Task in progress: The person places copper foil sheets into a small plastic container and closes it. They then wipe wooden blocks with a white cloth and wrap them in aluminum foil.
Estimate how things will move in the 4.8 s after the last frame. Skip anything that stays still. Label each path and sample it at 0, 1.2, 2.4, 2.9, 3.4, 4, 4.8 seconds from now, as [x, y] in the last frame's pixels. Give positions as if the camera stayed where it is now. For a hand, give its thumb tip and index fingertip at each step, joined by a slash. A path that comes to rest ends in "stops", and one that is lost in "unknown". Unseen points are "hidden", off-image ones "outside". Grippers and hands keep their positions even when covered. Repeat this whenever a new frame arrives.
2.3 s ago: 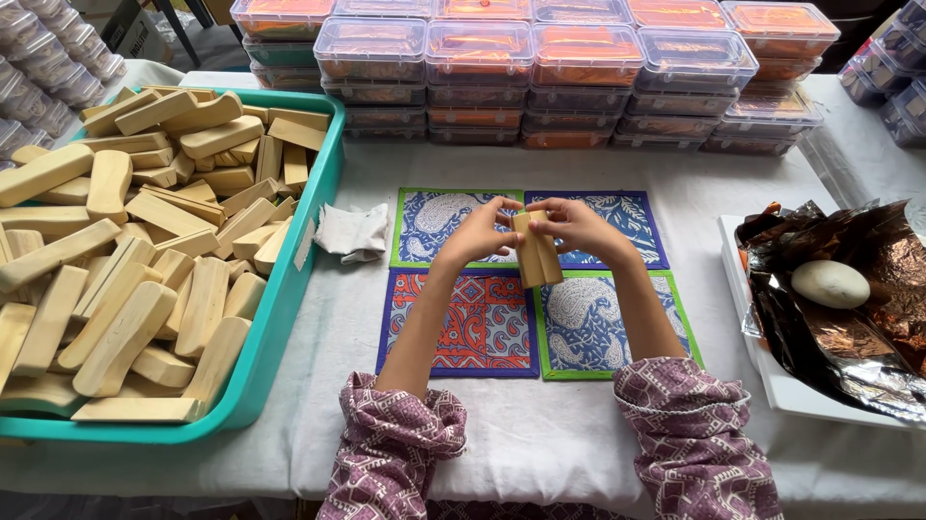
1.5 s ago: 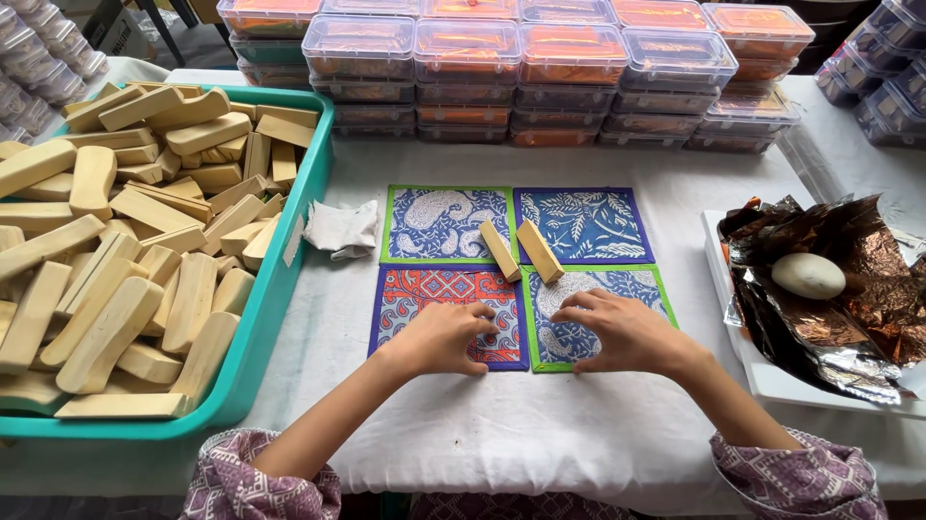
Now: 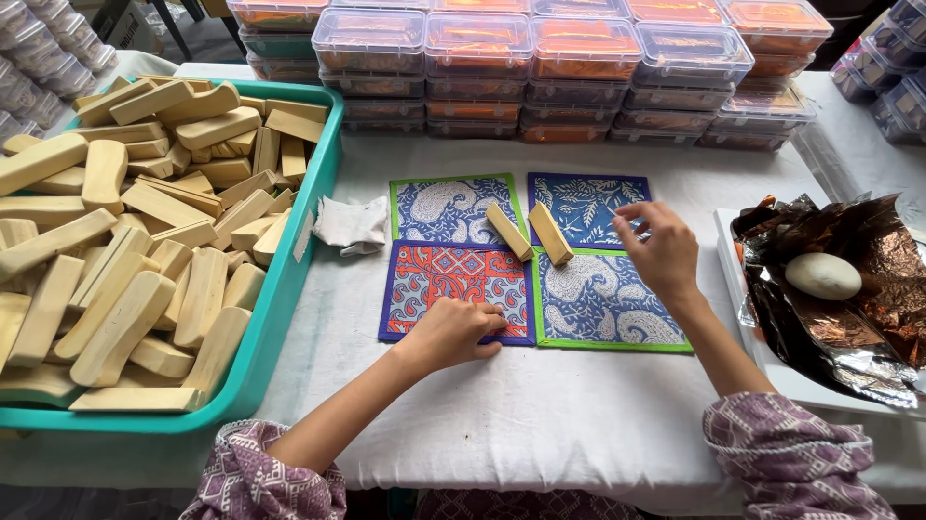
pair of wooden blocks: [530, 233] [530, 233] [530, 233] [540, 230] [556, 218] [548, 243] [547, 244]
left hand: [497, 347]/[498, 327] [430, 230]/[402, 195] [535, 278]/[485, 228] [531, 243]/[514, 202] [550, 250]/[530, 204] [523, 260]/[524, 222] [521, 258]/[525, 222]
right hand: [613, 225]/[618, 218] [614, 225]/[630, 201] [613, 218]/[634, 198] [547, 230]/[547, 224] [554, 230]/[552, 213] [557, 262]/[557, 234] [563, 254]/[563, 227]

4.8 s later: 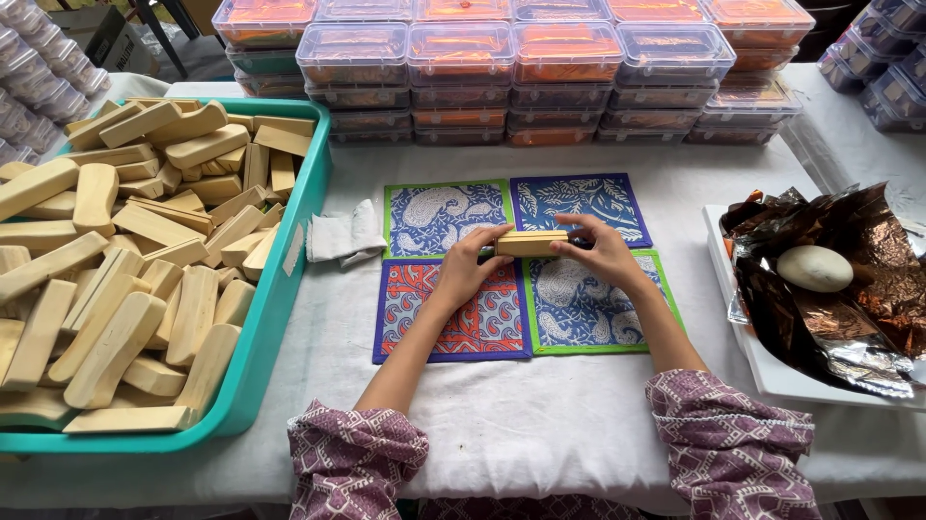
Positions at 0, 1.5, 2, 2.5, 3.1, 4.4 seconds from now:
pair of wooden blocks: [532, 244] [527, 244] [529, 246] [533, 245] [538, 243] [523, 271]
copper and silver foil sheet: [842, 277] hidden [620, 162] [539, 208] [479, 256] [519, 264]
left hand: [510, 260]/[512, 223] [508, 261]/[509, 227] [507, 259]/[498, 215] [511, 247]/[489, 213] [427, 213]/[395, 216] [471, 244]/[467, 220]

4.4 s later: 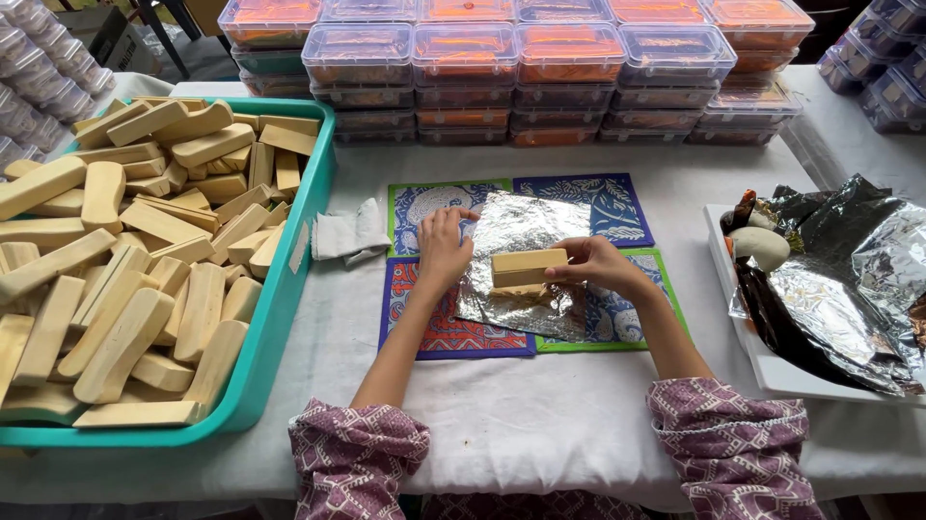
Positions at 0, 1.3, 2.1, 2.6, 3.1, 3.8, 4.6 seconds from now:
pair of wooden blocks: [528, 267] [528, 256] [528, 252] [531, 247] [532, 251] hidden hidden
copper and silver foil sheet: [524, 260] [519, 227] [518, 224] [518, 220] [516, 221] [518, 226] [515, 229]
left hand: [475, 241]/[471, 217] [517, 277]/[509, 237] [529, 291]/[517, 277] [528, 269]/[521, 261] [512, 269]/[513, 247] [519, 268]/[513, 251] [516, 251]/[500, 259]
right hand: [549, 271]/[544, 257] [543, 274]/[541, 239] [541, 273]/[540, 239] [541, 284]/[540, 238] [547, 271]/[544, 239] [555, 250]/[552, 250] [542, 263]/[546, 237]

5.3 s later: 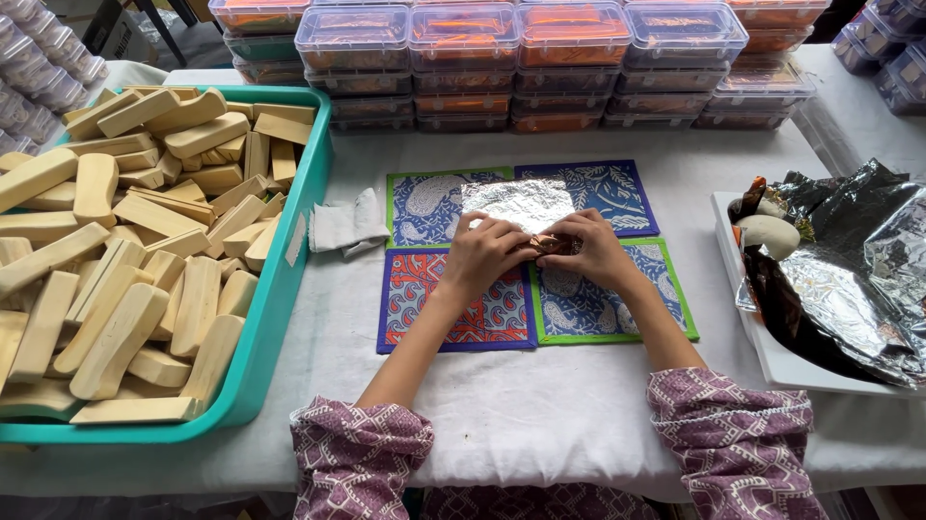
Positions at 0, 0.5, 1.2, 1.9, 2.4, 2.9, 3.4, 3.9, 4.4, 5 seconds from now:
copper and silver foil sheet: [521, 220] [521, 220] [520, 227] [519, 232] [516, 233] [525, 230] [529, 229] [529, 232] [530, 237] [530, 245]
left hand: [531, 252]/[525, 236] [526, 262]/[524, 231] [523, 255]/[516, 234] [483, 220]/[470, 208] [482, 229]/[471, 205] [521, 268]/[515, 236] [523, 259]/[508, 238] [511, 260]/[503, 215] [514, 261]/[496, 232] [522, 271]/[517, 232]
right hand: [541, 267]/[544, 238] [541, 264]/[544, 219] [542, 273]/[543, 237] [541, 273]/[541, 237] [541, 273]/[540, 237] [538, 263]/[536, 232] [544, 266]/[543, 235] [544, 256]/[556, 223] [545, 250]/[556, 224] [545, 247]/[557, 228]

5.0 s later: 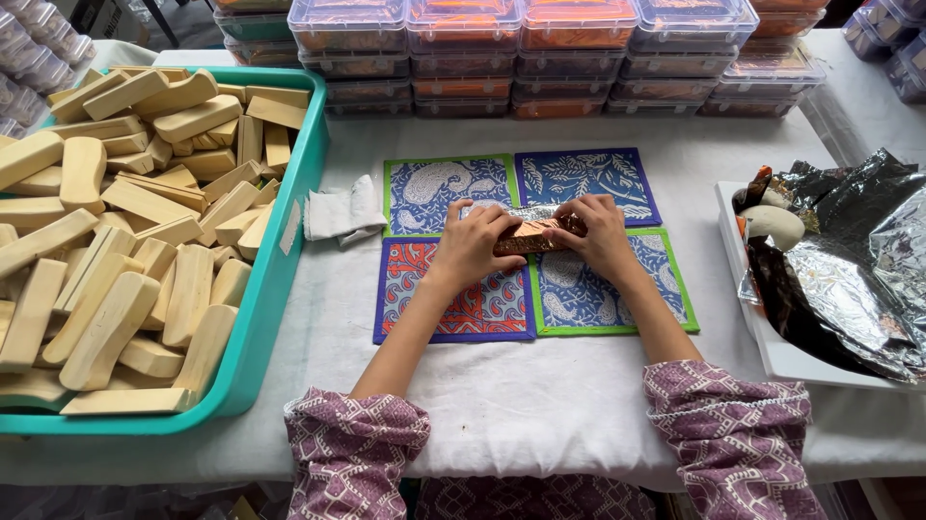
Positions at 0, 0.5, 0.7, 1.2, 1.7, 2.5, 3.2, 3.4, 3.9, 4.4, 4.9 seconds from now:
left hand: [523, 260]/[518, 220] [520, 251]/[511, 224] [520, 254]/[510, 221] [517, 241]/[499, 222] [511, 230]/[495, 221] [521, 252]/[518, 222] stops
right hand: [546, 236]/[558, 217] [547, 253]/[548, 220] [547, 249]/[549, 221] [547, 229]/[556, 216] [548, 222]/[555, 223] [541, 258]/[542, 216] [544, 249]/[546, 217] [546, 244]/[548, 211] [548, 242]/[549, 217] [596, 214]/[593, 207] [593, 202]/[594, 176]

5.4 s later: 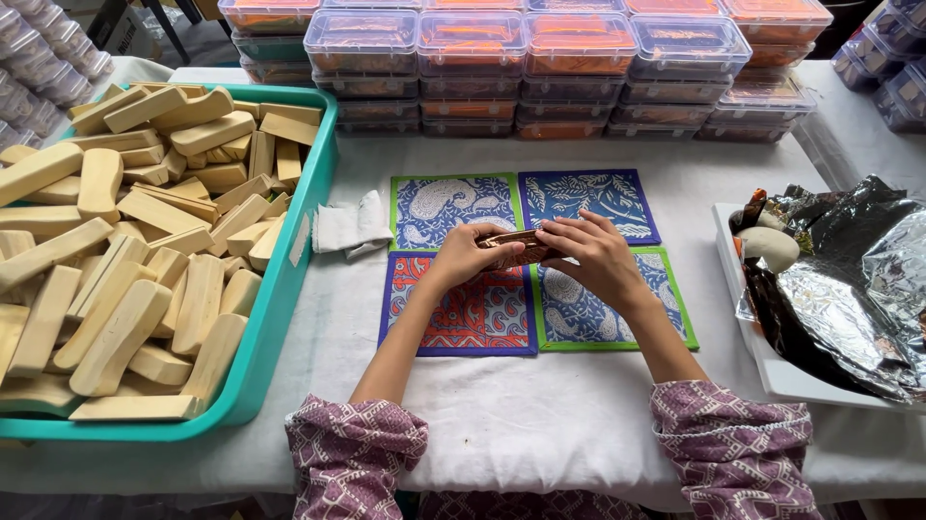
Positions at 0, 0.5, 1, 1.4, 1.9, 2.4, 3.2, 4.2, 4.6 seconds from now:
copper and silver foil sheet: [527, 247] [533, 249] [541, 251] [541, 216] [529, 150] [518, 139] [511, 102] stops
left hand: [520, 250]/[510, 236] [524, 270]/[526, 231] [531, 266]/[526, 240] [523, 236]/[517, 210] [511, 157]/[497, 139] [504, 136]/[485, 124] [493, 133]/[480, 117] [275, 168]/[246, 147] [269, 167]/[243, 146]
right hand: [544, 263]/[538, 231] [549, 264]/[544, 235] [552, 266]/[548, 239] [557, 228]/[557, 202] [543, 156]/[561, 130] [537, 137]/[550, 128] [501, 164]/[509, 143] [489, 203]/[501, 174] [487, 205]/[499, 176]

